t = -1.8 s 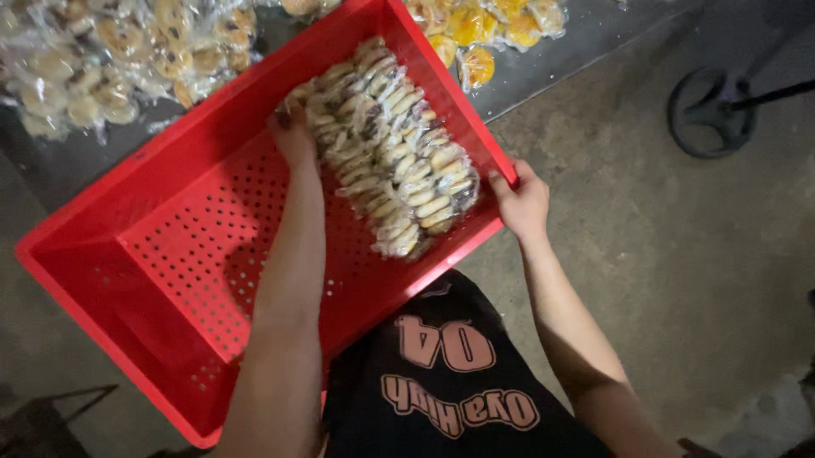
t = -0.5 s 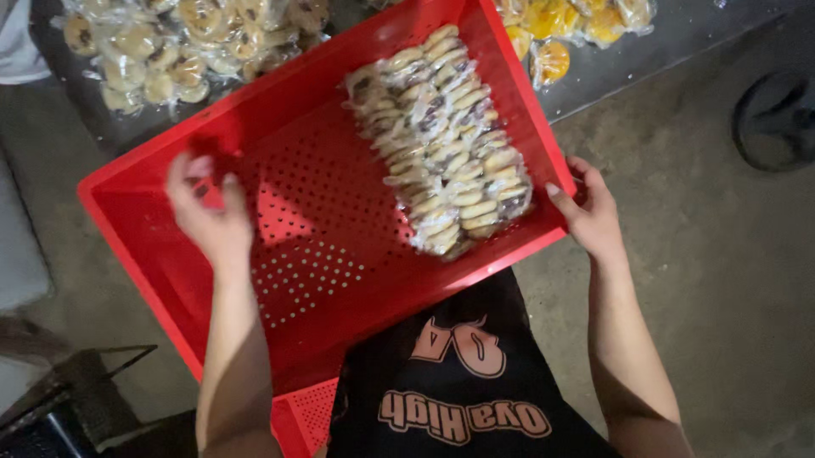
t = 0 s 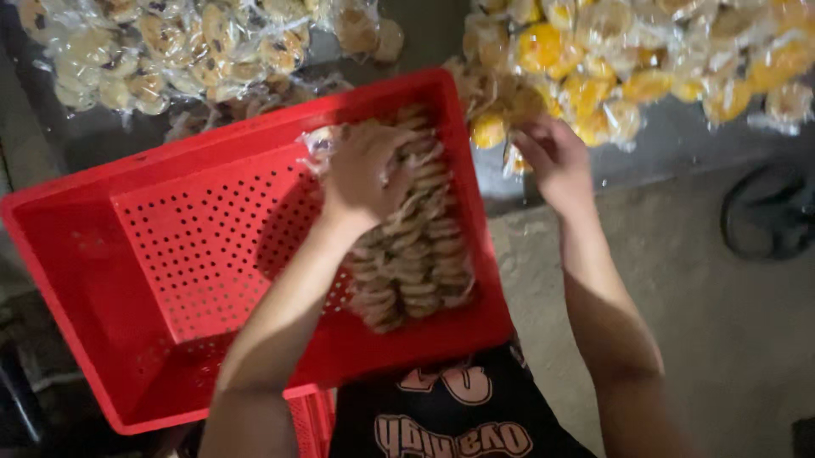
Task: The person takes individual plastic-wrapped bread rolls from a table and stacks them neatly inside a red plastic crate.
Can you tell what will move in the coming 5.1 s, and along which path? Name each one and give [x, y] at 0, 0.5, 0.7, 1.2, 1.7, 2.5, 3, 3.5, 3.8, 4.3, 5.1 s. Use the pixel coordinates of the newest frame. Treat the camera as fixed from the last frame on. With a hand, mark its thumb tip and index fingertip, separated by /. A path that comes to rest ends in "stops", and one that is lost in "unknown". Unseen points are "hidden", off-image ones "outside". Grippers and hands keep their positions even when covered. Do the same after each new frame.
handful of wrapped bread rolls: hidden [366, 13] [370, 23] [388, 38] [376, 9] [399, 10] [539, 76] [607, 212] [587, 247] [323, 331] [318, 238]
handful of wrapped bread rolls: hidden hidden hidden hidden outside outside outside [357, 28] [302, 195] [311, 215] [303, 203]
left hand: [406, 158]/[407, 132] [376, 80]/[367, 61] [364, 60]/[357, 48] [300, 7]/outside outside outside outside [332, 28]/[349, 17] [298, 216]/[296, 188] [318, 229]/[287, 198] [289, 215]/[286, 196]
right hand: [519, 137]/[523, 121] [371, 31]/outside [377, 37]/[381, 12] [386, 53]/[394, 16] [368, 24]/[372, 4] [407, 31]/outside [549, 88]/[559, 46] [628, 216]/[606, 195] [595, 258]/[597, 219] [318, 348]/[297, 320] [318, 250]/[290, 219]

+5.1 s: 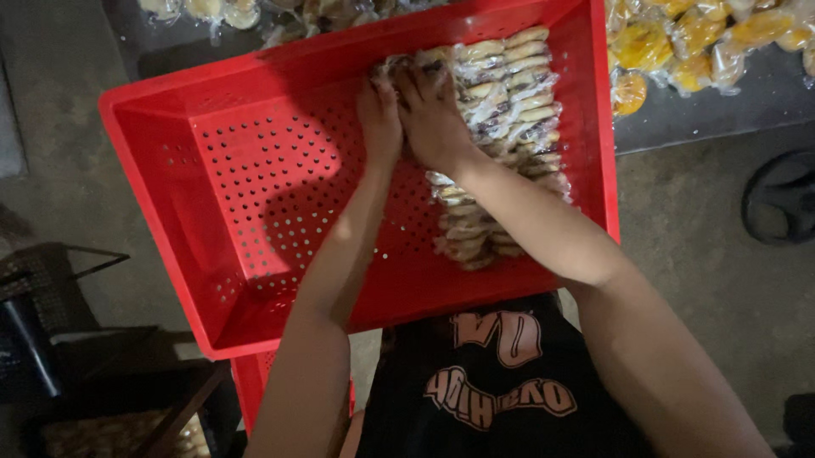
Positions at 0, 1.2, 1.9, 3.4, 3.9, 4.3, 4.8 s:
handful of wrapped bread rolls: hidden hidden hidden outside outside [447, 76] [437, 187]
handful of wrapped bread rolls: hidden hidden hidden hidden outside outside [556, 165]
left hand: [384, 84]/[378, 67] [386, 136]/[364, 96] [452, 94]/[444, 67] outside outside unknown
right hand: [411, 126]/[390, 85] [502, 181]/[479, 149] outside unknown

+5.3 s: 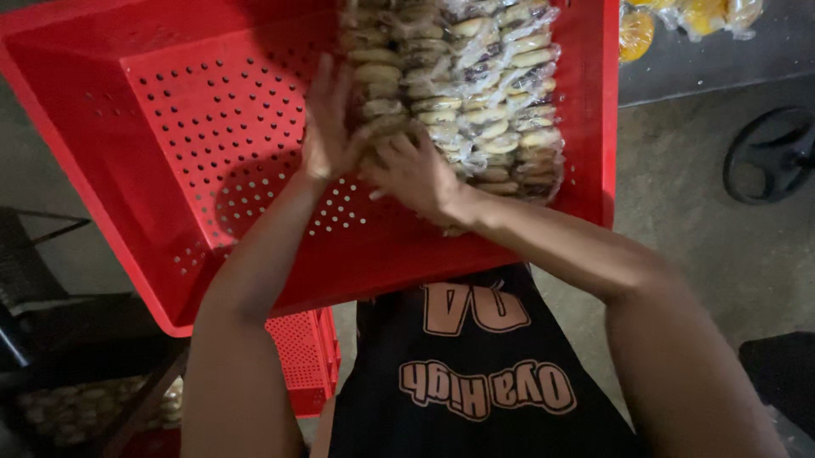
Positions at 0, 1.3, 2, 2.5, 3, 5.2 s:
handful of wrapped bread rolls: hidden hidden hidden outside [393, 202] [399, 178]
handful of wrapped bread rolls: hidden hidden hidden outside [472, 190] [403, 210]

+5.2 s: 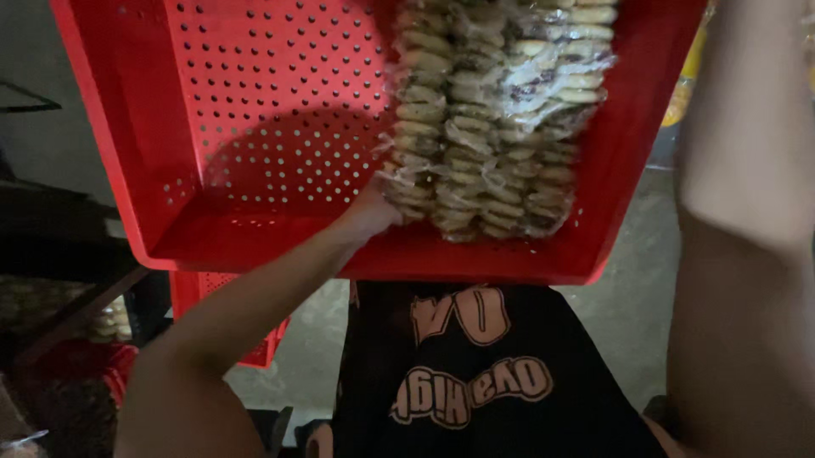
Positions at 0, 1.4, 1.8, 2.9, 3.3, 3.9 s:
handful of wrapped bread rolls: hidden hidden [485, 58] [414, 125] [438, 124] [438, 124]
left hand: [403, 218]/[400, 179] [415, 157]/[414, 144] [418, 118]/[384, 93] [398, 147]/[397, 144] [418, 111]/[379, 80] [400, 23]/outside

